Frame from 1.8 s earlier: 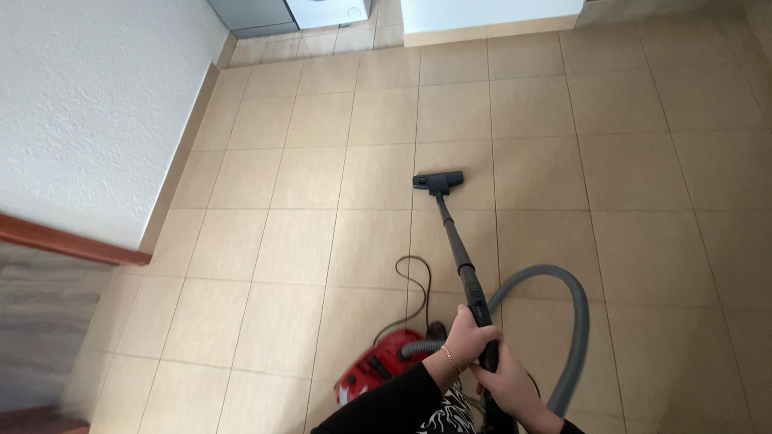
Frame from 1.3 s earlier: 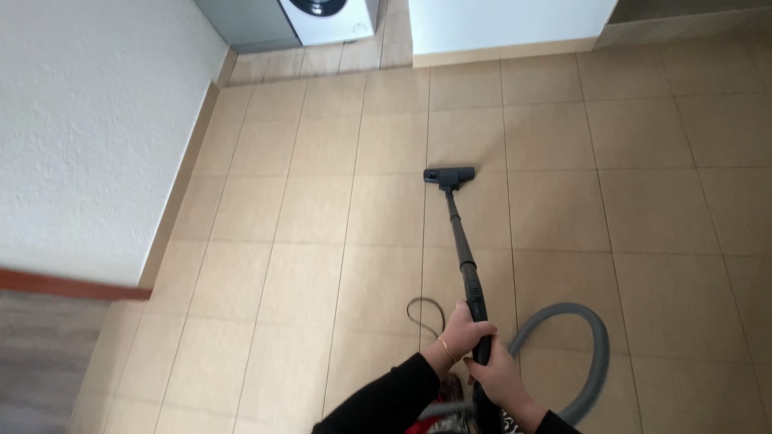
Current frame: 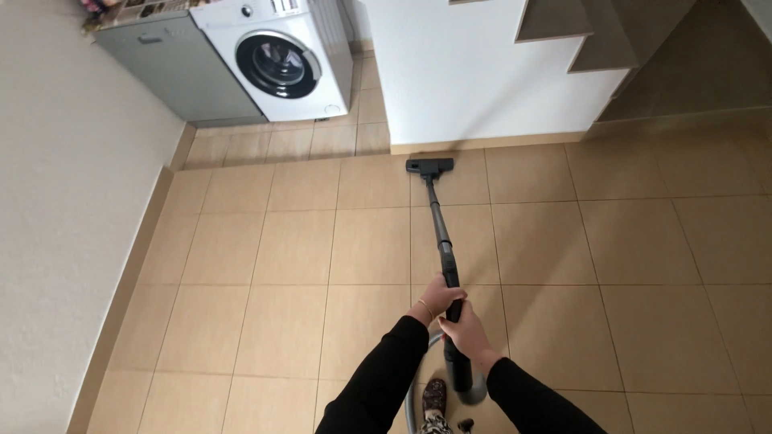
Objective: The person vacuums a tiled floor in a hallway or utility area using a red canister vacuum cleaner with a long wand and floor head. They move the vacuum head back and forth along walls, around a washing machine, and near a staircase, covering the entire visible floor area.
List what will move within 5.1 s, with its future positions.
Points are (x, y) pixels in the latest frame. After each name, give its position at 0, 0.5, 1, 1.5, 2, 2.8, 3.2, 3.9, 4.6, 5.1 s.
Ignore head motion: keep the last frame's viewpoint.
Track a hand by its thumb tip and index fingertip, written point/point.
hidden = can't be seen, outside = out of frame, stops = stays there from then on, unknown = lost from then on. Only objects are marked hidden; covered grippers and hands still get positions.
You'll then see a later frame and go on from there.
vacuum wand with black floor head and grey hose: (444, 241) (457, 238) (525, 364) outside (539, 309) (537, 211) (576, 261) (716, 403) (646, 232) (670, 210)
left hand: (464, 294)/(452, 285) (484, 288)/(468, 280) outside outside (558, 391)/(537, 368) (558, 259)/(541, 253) (599, 322)/(576, 314) outside (667, 296)/(641, 282) (701, 263)/(676, 255)
right hand: (440, 319)/(448, 310) (459, 314)/(470, 302) outside outside (525, 412)/(532, 395) (537, 280)/(546, 271) (585, 352)/(589, 332) outside (654, 317)/(655, 309) (699, 288)/(699, 277)

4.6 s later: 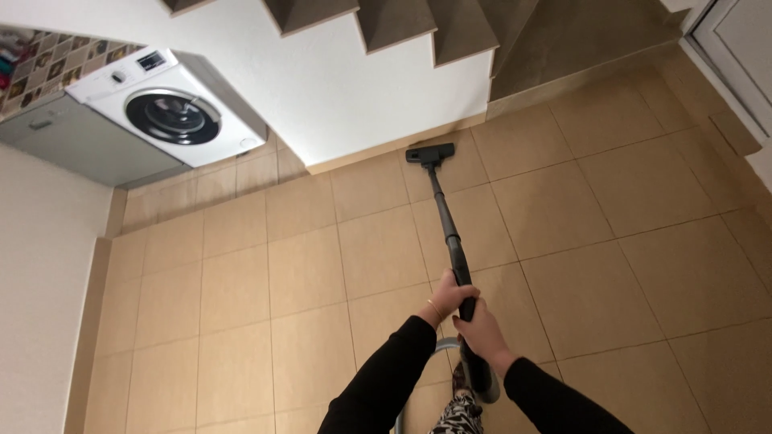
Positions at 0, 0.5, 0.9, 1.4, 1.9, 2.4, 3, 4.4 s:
vacuum wand with black floor head and grey hose: (451, 235) (470, 209) (539, 278) (680, 427) (642, 347) (609, 226) (617, 185) outside
left hand: (478, 291)/(462, 281) (507, 253)/(490, 248) (586, 338)/(562, 325) outside outside/(653, 411) (653, 291)/(622, 278) (664, 233)/(632, 229) outside
right hand: (457, 319)/(464, 308) (490, 283)/(501, 268) (583, 379)/(581, 368) outside outside (630, 316)/(632, 304) (651, 261)/(651, 248) outside

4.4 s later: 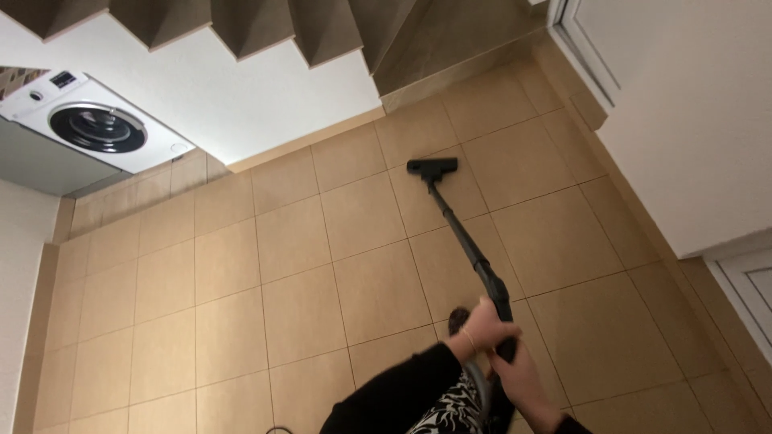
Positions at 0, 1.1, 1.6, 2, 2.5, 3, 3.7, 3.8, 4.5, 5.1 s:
vacuum wand with black floor head and grey hose: (475, 256) (437, 127) (512, 190) (592, 263) (565, 202) (512, 91) (468, 7) outside outside outside
left hand: (521, 332)/(494, 311) (466, 158)/(452, 161) (553, 240)/(535, 235) (660, 344)/(630, 331) (607, 305)/(584, 279) (524, 185)/(508, 167) (427, 80)/(429, 53) (409, 64)/(412, 38) (301, 18)/outside (263, 11)/outside
right hand: (485, 348)/(493, 348) (452, 183)/(464, 166) (543, 270)/(547, 251) (626, 376)/(643, 352) (566, 278)/(574, 273) (500, 143)/(509, 145) (434, 43)/(441, 50) (418, 14)/(423, 21) outside outside

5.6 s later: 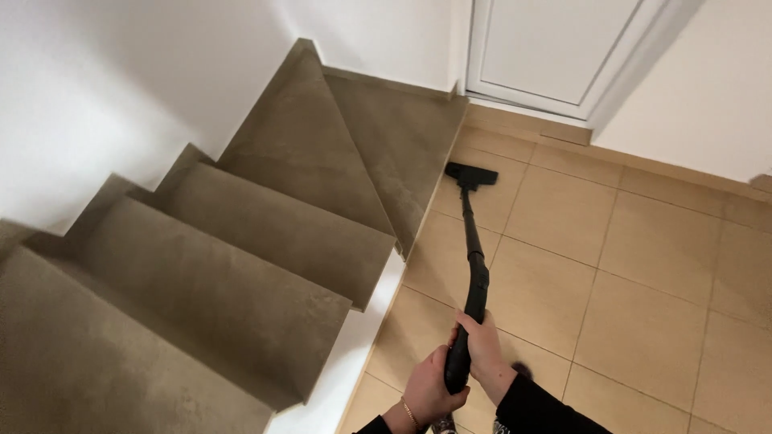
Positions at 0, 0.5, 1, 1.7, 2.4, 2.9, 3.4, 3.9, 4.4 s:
vacuum wand with black floor head and grey hose: (475, 253) (478, 226) (488, 186) (464, 297) outside (456, 334) (536, 232) (537, 243) (460, 355)
left hand: (466, 390)/(452, 359) (468, 340)/(456, 315) (481, 291)/(468, 272) (460, 415)/(450, 387) outside outside/(406, 417) (515, 337)/(500, 309) (531, 345)/(513, 323) outside
right hand: (457, 310)/(465, 320) (458, 275)/(470, 276) (469, 231)/(478, 234) (444, 354)/(453, 357) outside (414, 384)/(423, 385) (502, 284)/(513, 288) (512, 304)/(521, 299) (432, 430)/(448, 417)

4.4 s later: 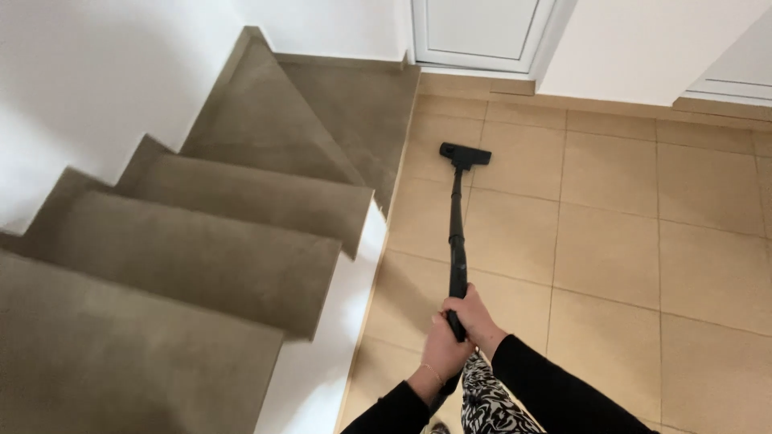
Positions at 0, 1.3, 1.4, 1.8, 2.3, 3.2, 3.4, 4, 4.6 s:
vacuum wand with black floor head and grey hose: (457, 237) outside outside outside outside (603, 307) (599, 246) (621, 157) (641, 133)
left hand: (469, 337)/(451, 324) outside outside outside outside outside/(581, 408) (596, 364)/(578, 338) (625, 256)/(605, 242) (667, 228)/(645, 215)
right hand: (444, 305)/(456, 294) outside outside outside outside (586, 386)/(589, 374) (582, 313)/(585, 308) (609, 212)/(615, 212) (630, 193)/(633, 193)

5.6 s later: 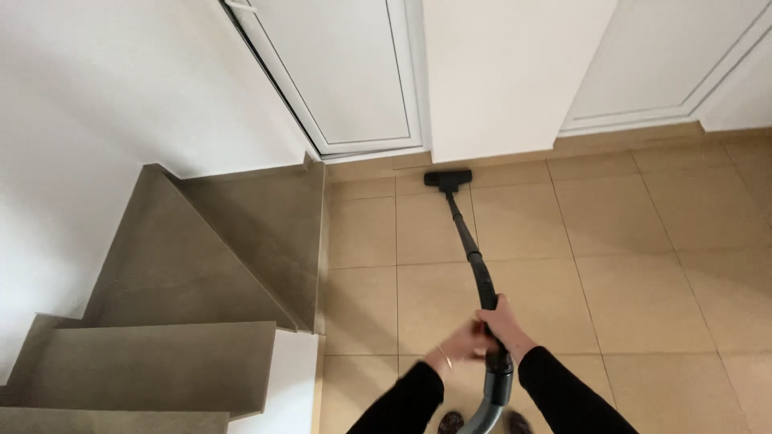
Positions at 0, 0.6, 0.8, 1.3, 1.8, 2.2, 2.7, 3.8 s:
vacuum wand with black floor head and grey hose: (473, 254) (508, 318) (552, 381) outside (583, 329) (565, 245) (598, 265) outside
left hand: (498, 344)/(500, 327) (551, 366)/(532, 361) outside/(580, 427) outside (624, 389)/(598, 378) (594, 291)/(577, 288) (649, 314)/(617, 308) outside
right hand: (478, 314)/(490, 302) (534, 406)/(537, 375) outside outside (604, 415)/(610, 405) (575, 311)/(578, 303) (617, 332)/(623, 324) outside

